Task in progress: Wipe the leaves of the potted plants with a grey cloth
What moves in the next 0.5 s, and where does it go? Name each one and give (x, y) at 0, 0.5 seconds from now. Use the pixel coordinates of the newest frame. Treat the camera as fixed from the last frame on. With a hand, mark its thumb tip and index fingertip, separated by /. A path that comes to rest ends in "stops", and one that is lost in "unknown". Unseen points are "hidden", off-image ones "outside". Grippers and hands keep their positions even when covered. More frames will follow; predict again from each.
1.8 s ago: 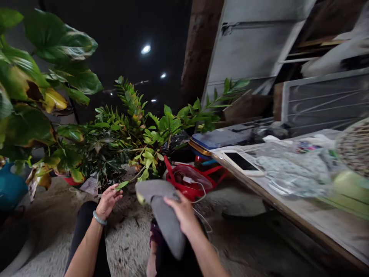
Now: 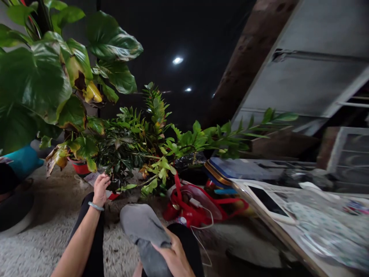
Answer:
grey cloth: (145, 235) (134, 155)
left hand: (110, 178)/(106, 178) (115, 175)/(114, 170)
right hand: (152, 242)/(146, 228) (141, 157)/(142, 152)

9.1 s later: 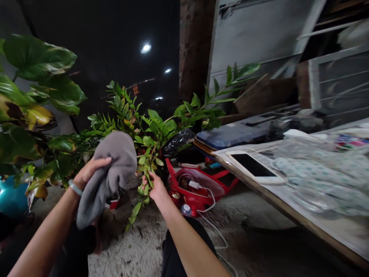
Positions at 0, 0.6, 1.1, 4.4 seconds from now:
grey cloth: (108, 173) (110, 163) (102, 162) (80, 166)
left hand: (113, 161)/(117, 161) (114, 156)/(119, 155) (103, 154)/(107, 153) (78, 163)/(79, 159)
right hand: (147, 172)/(146, 175) (141, 172)/(140, 174) (141, 173)/(140, 175) (137, 173)/(137, 175)

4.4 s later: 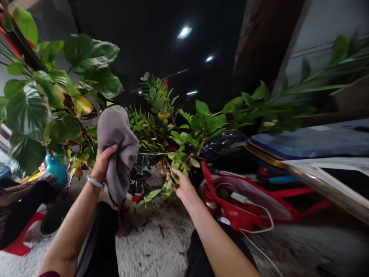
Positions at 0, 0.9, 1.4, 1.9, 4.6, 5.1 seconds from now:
grey cloth: (118, 152) (133, 174) (133, 178) (148, 193) (109, 191) (106, 196)
left hand: (118, 148)/(117, 146) (134, 166)/(136, 162) (136, 164)/(137, 162) (151, 182)/(152, 176) unknown
right hand: (170, 169)/(171, 171) (171, 171)/(171, 172) (169, 171)/(170, 172) (169, 173)/(172, 174) (104, 181)/(112, 173) (101, 184)/(108, 175)

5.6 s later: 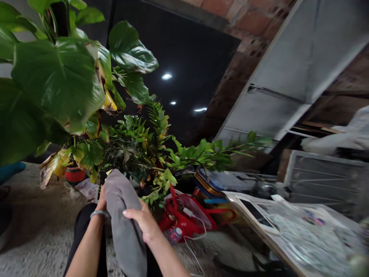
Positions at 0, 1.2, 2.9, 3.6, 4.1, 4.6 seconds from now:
grey cloth: (123, 219) (123, 195) (124, 186) (132, 233) (119, 218) (138, 219)
right hand: (124, 212)/(124, 198) (120, 190)/(124, 176) (125, 192)/(127, 179) (132, 207)/(134, 198) (116, 207)/(117, 194) (136, 204)/(137, 190)

